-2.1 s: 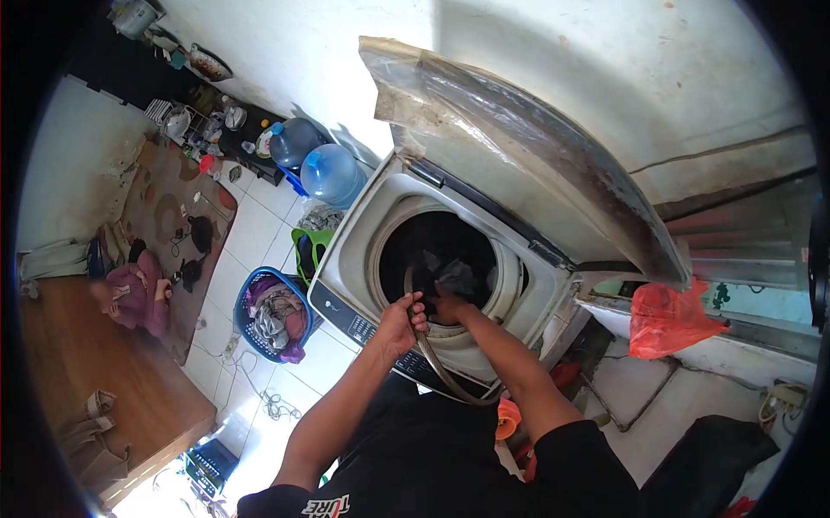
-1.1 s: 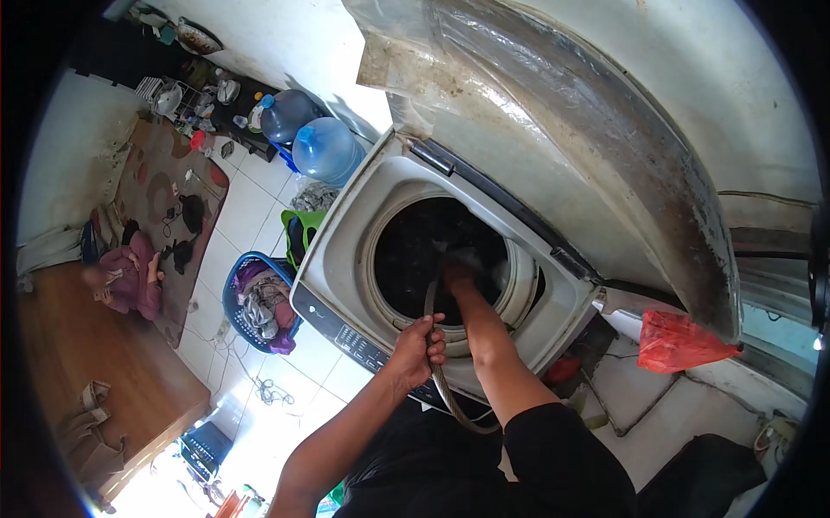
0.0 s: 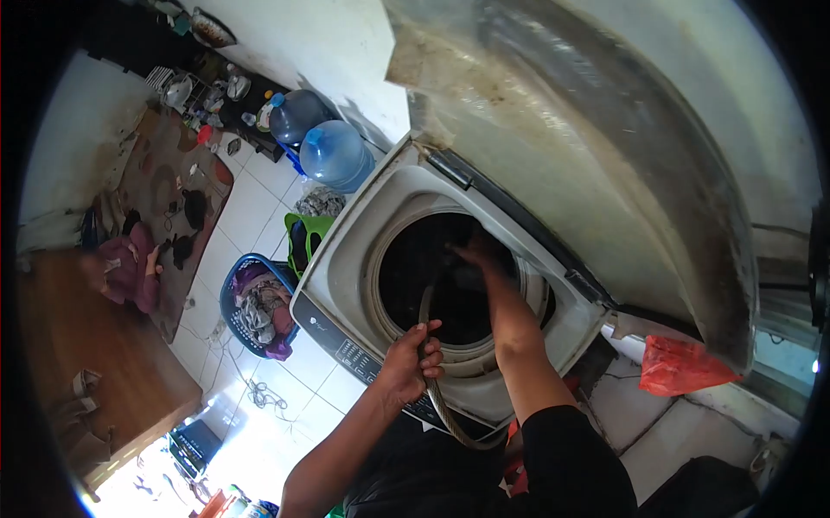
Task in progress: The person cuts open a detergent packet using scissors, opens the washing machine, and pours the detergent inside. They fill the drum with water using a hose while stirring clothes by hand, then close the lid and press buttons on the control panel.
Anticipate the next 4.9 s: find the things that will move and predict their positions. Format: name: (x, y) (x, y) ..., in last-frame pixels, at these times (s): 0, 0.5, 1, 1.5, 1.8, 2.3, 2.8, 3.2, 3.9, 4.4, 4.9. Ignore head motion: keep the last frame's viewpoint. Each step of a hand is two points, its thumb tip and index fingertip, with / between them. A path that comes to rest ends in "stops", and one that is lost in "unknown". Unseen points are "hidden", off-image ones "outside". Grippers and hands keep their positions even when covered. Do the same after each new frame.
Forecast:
bunch of dark wet clothes: (447, 272) (443, 281) (445, 277) (447, 275) (447, 273) (447, 281) (436, 281) (430, 281) (444, 279) (442, 277) (451, 273)
left hand: (422, 321)/(437, 324) (414, 309)/(429, 310) (420, 306)/(434, 308) (410, 312)/(424, 314) (408, 312)/(422, 313) (408, 312)/(421, 312) (412, 311)/(427, 312) (411, 313)/(426, 314) (415, 313)/(429, 315) (423, 312)/(438, 314) unknown
right hand: (445, 243)/(473, 220) (441, 265)/(458, 262) (433, 346)/(442, 335) (441, 275)/(441, 271) (423, 232)/(428, 223) (414, 271)/(423, 261) (466, 314)/(485, 301) (456, 244)/(457, 231) (455, 268)/(466, 264) (416, 293)/(425, 290) (452, 260)/(454, 257)

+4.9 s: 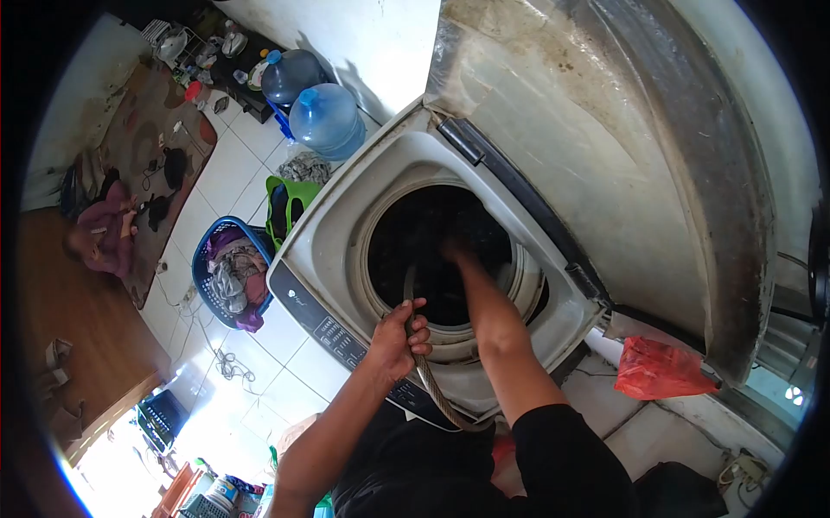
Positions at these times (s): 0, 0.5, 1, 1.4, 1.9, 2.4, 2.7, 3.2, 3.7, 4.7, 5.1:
beige water hose: (425, 366) (424, 367) (428, 368) (428, 368) (430, 366) (432, 365) (430, 363) (430, 363) (428, 361) (443, 363) (457, 370)
right hand: (440, 239)/(441, 236) (402, 277)/(392, 251) (429, 239)/(431, 219) (433, 230)/(439, 215) (459, 265)/(463, 266) (446, 313)/(448, 296) (422, 293)/(430, 286) (420, 280)/(424, 274) (386, 262)/(382, 246) (431, 231)/(429, 238) (455, 228)/(440, 226)

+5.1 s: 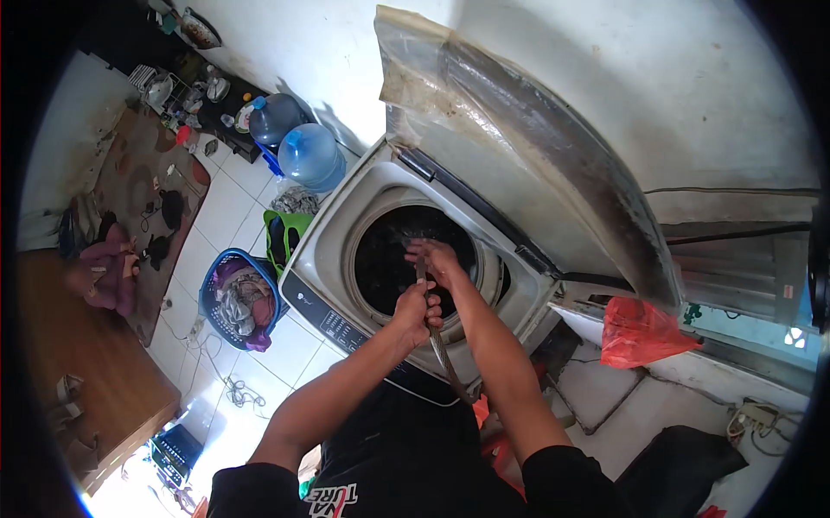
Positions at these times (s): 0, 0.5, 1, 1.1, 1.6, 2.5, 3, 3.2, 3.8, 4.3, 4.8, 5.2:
beige water hose: (437, 342) (448, 320) (456, 299) (455, 302) (454, 318) (450, 341) (449, 346) (460, 341) (475, 316) (481, 320) (469, 336) (451, 348)
left hand: (422, 277)/(433, 281) (424, 258)/(429, 264) (410, 238)/(418, 238) (416, 233)/(421, 234) (420, 234)/(426, 234) (405, 253)/(409, 257) (385, 256)/(392, 260) (390, 257)/(394, 264) (426, 254)/(411, 235) (427, 296)/(426, 271) (412, 270)/(407, 265) (407, 268)/(405, 264)
right hand: (425, 234)/(413, 234) (450, 278)/(442, 283) (471, 311)/(470, 321) (474, 316)/(474, 328) (482, 342)/(481, 359) (479, 364)/(482, 382) (475, 363)/(482, 385) (481, 357)/(486, 377) (493, 341)/(497, 360) (498, 342)/(499, 363) (488, 355)/(494, 376) (475, 366)/(478, 387)

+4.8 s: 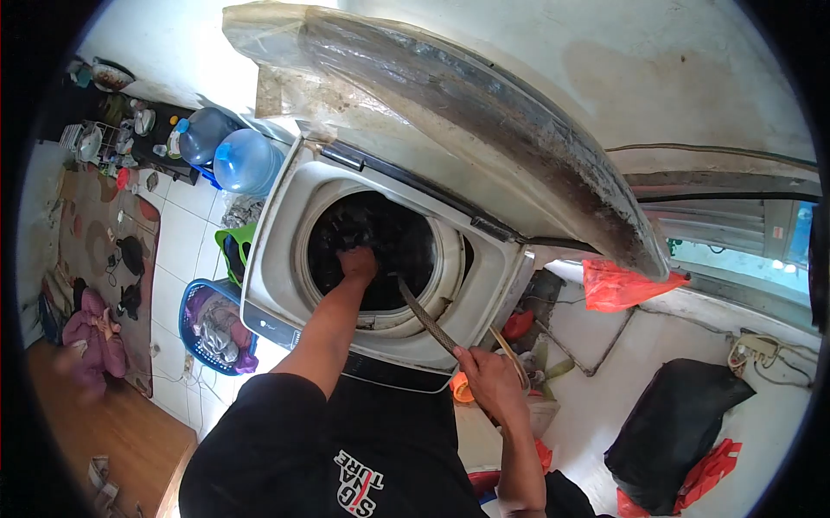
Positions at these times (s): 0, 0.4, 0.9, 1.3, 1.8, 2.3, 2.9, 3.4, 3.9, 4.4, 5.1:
beige water hose: (437, 332) (420, 350) (422, 345) (395, 330) (398, 365) (398, 373) (399, 364) (396, 360) (401, 351) (405, 348) (430, 350)
left hand: (371, 258)/(365, 254) (366, 255)/(364, 251) (364, 236)/(378, 243) (377, 277)/(394, 286) (373, 296)/(386, 313) (366, 303)/(381, 320) (364, 297)/(380, 315) (357, 289)/(373, 306) (353, 279)/(373, 297) (358, 272)/(368, 286) (383, 273)/(393, 287)
right hand: (460, 349)/(473, 366) (448, 366)/(457, 382) (446, 363)/(451, 371) (407, 345)/(411, 350) (395, 250)/(376, 252) (358, 244)/(352, 247) (388, 245)/(386, 236) (411, 317)/(400, 304) (567, 366)/(566, 354) (726, 390)/(728, 390) (730, 350)/(738, 343)

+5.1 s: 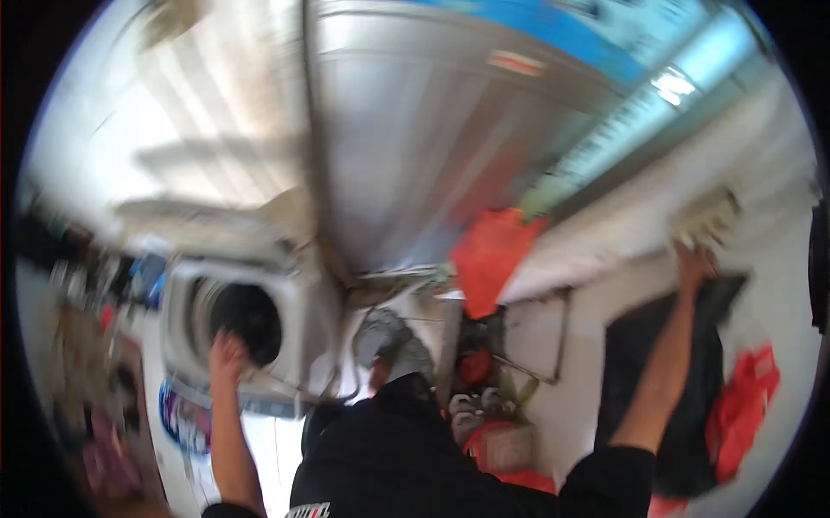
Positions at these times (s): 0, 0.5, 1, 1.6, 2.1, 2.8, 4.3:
beige water hose: (279, 382) (277, 374) (265, 371) (225, 346) (235, 331) (246, 319) (256, 316)
left hand: (220, 322)/(226, 330) (219, 327)/(231, 330) (216, 329)/(227, 332) (198, 330)/(214, 325) (197, 376)/(210, 365) (206, 381)/(213, 371) (201, 356)/(209, 348)
right hand: (684, 256)/(690, 242) (687, 247)/(699, 236) (460, 279)/(456, 264) (226, 352)/(243, 364) (250, 329)/(269, 337) (258, 315)/(277, 320) (267, 315)/(287, 320)

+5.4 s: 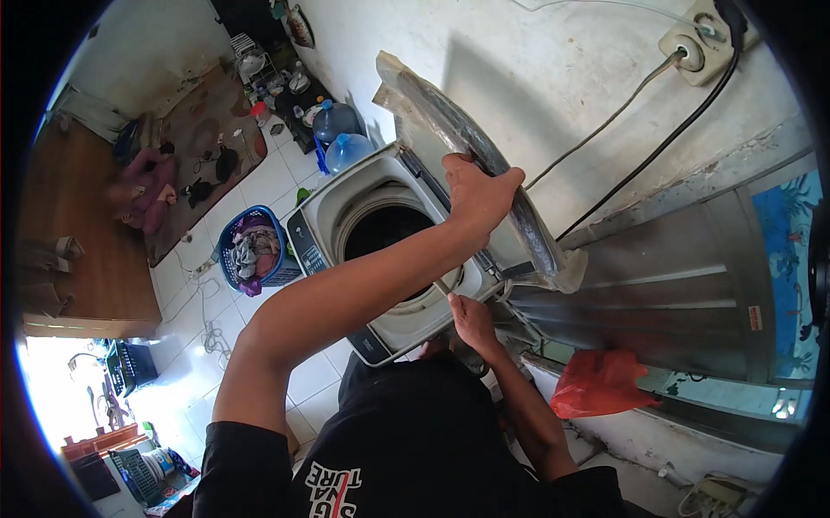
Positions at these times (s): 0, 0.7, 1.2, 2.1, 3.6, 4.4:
beige water hose: (444, 287) (444, 285) (443, 288) (439, 292) (563, 368) (570, 324)
plastic-covered washing machine lid: (473, 171) (454, 186) (448, 191) (441, 202) (394, 248) (395, 248)
left hand: (515, 169)/(465, 160) (488, 191)/(440, 180) (484, 197)/(437, 183) (476, 201)/(430, 188) (351, 293)/(348, 275) (354, 280)/(337, 296)
right hand: (453, 290)/(458, 305) (451, 290)/(457, 306) (451, 297)/(457, 312) (454, 303)/(460, 317) (567, 380)/(556, 392) (573, 319)/(571, 335)

